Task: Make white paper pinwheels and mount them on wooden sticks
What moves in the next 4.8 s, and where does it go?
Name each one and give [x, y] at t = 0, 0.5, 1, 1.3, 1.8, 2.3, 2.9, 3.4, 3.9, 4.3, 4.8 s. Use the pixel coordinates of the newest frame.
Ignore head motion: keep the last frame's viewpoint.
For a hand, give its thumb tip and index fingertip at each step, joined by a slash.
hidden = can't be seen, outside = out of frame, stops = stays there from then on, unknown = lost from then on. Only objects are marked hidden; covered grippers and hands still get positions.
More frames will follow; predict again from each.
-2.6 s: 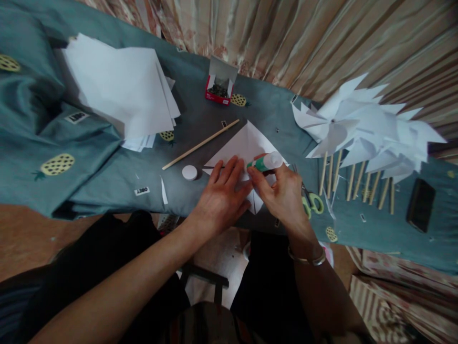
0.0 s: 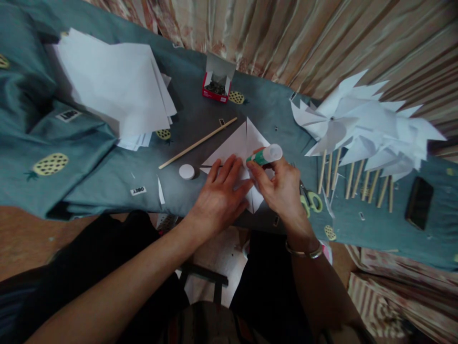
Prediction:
green and white glue stick: [265, 156] [263, 160] [303, 159] [297, 170] [297, 191] [281, 202] [272, 206] [257, 215] [170, 134] [170, 140] [169, 141]
white glue stick cap: [187, 172] [187, 172] [187, 172] [187, 171] [187, 170] [238, 195] [238, 202] [233, 211] [139, 145] [145, 154] [144, 154]
left hand: [243, 200]/[252, 182] [244, 201]/[250, 183] [243, 202]/[253, 183] [228, 180]/[228, 150] [192, 177]/[193, 161] [248, 212]/[240, 184] [250, 221]/[242, 189] [246, 230]/[244, 205] [168, 153]/[161, 134] [174, 162]/[173, 142] [237, 203]/[243, 190]
right hand: [249, 163]/[253, 159] [249, 168]/[250, 164] [304, 156]/[295, 156] [311, 169]/[297, 171] [311, 196]/[301, 190] [298, 222]/[292, 202] [283, 224]/[277, 205] [263, 227]/[257, 210] [271, 213]/[263, 191] [272, 203]/[267, 193] [267, 197]/[251, 183]

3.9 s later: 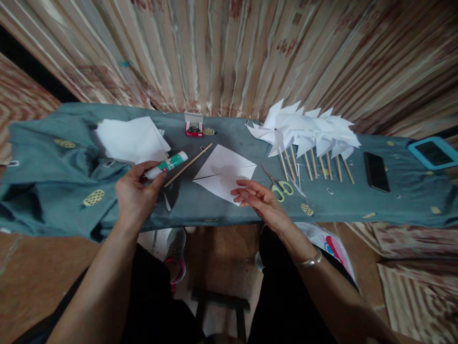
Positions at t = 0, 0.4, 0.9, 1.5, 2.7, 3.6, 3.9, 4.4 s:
left hand: [170, 173]/[164, 164] [174, 178]/[172, 167] [225, 200]/[227, 190] [222, 191]/[225, 188] [224, 183]/[224, 180] stops
right hand: [240, 194]/[236, 184] [245, 191]/[241, 185] [245, 190]/[231, 184] [238, 188]/[234, 181] [239, 182]/[228, 177] [235, 181]/[224, 176] [234, 182]/[224, 176] [232, 184]/[223, 175]

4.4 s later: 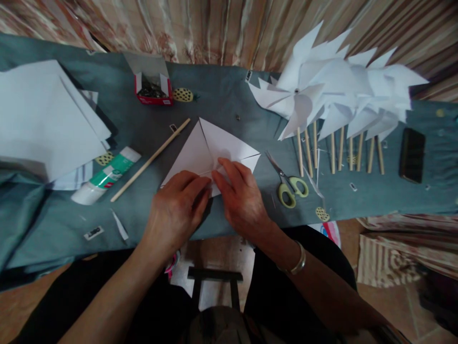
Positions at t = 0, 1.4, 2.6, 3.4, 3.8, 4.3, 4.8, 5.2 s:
slit white paper square (pinwheel head): [213, 169] [203, 178] [218, 189] stops
left hand: [210, 190]/[212, 186] [214, 221]/[216, 209] [222, 237]/[233, 222] [226, 235]/[236, 224] [226, 235]/[236, 226] [224, 231]/[233, 222] [224, 228]/[232, 220] [223, 227]/[232, 220]
right hand: [223, 189]/[209, 174] [253, 193]/[239, 176] [233, 203]/[236, 203] [229, 205]/[230, 205] [228, 199]/[224, 203] [226, 197]/[225, 194] [232, 199]/[225, 197] [236, 202]/[221, 196]

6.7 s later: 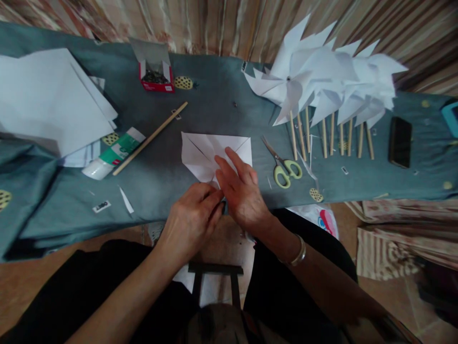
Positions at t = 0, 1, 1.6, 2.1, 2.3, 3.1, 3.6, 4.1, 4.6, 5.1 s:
slit white paper square (pinwheel head): [216, 165] [205, 160] [207, 157] [216, 168] [216, 168] [215, 171] stops
left hand: [220, 204]/[224, 198] [177, 176]/[193, 167] [216, 196]/[219, 195] [213, 210]/[217, 205] [217, 211]/[223, 202] stops
right hand: [220, 185]/[205, 174] [247, 162]/[240, 148] [256, 166]/[240, 152] [242, 195]/[238, 190] [233, 185]/[233, 186] [228, 181]/[227, 182] [226, 181]/[226, 182] [229, 181]/[222, 180] [230, 182]/[220, 178] [226, 184]/[211, 178]

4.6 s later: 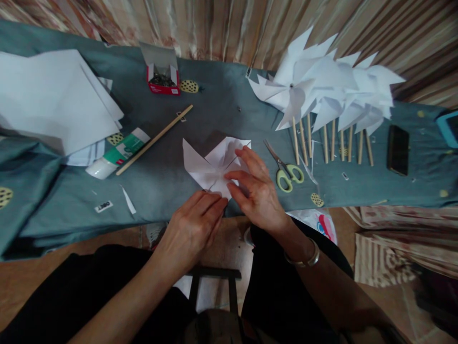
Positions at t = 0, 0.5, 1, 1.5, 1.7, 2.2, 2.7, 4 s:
left hand: [221, 212]/[231, 204] [221, 213]/[229, 204] [220, 212]/[228, 205] [221, 210]/[226, 201] [221, 209]/[227, 201] [181, 182]/[191, 170] [221, 208]/[224, 201] [217, 211]/[220, 210]
right hand: [233, 184]/[223, 180] [229, 186]/[215, 180] [223, 190]/[207, 179] [242, 176]/[223, 166] [246, 156]/[240, 134] [252, 166]/[251, 154] [258, 175]/[256, 167] [236, 179]/[233, 179]

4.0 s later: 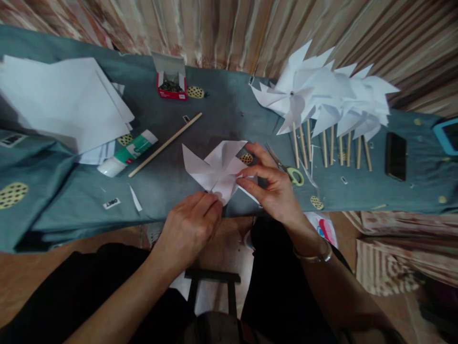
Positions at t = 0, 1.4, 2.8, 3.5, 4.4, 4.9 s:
left hand: [220, 210]/[222, 209] [219, 213]/[222, 212] [222, 213]/[227, 204] [223, 213]/[227, 205] [192, 192]/[193, 185] [197, 190]/[188, 169]
right hand: [238, 180]/[236, 180] [227, 177]/[224, 179] [226, 178]/[220, 178] [225, 185]/[217, 178] [229, 189]/[213, 177] [229, 195]/[217, 179]

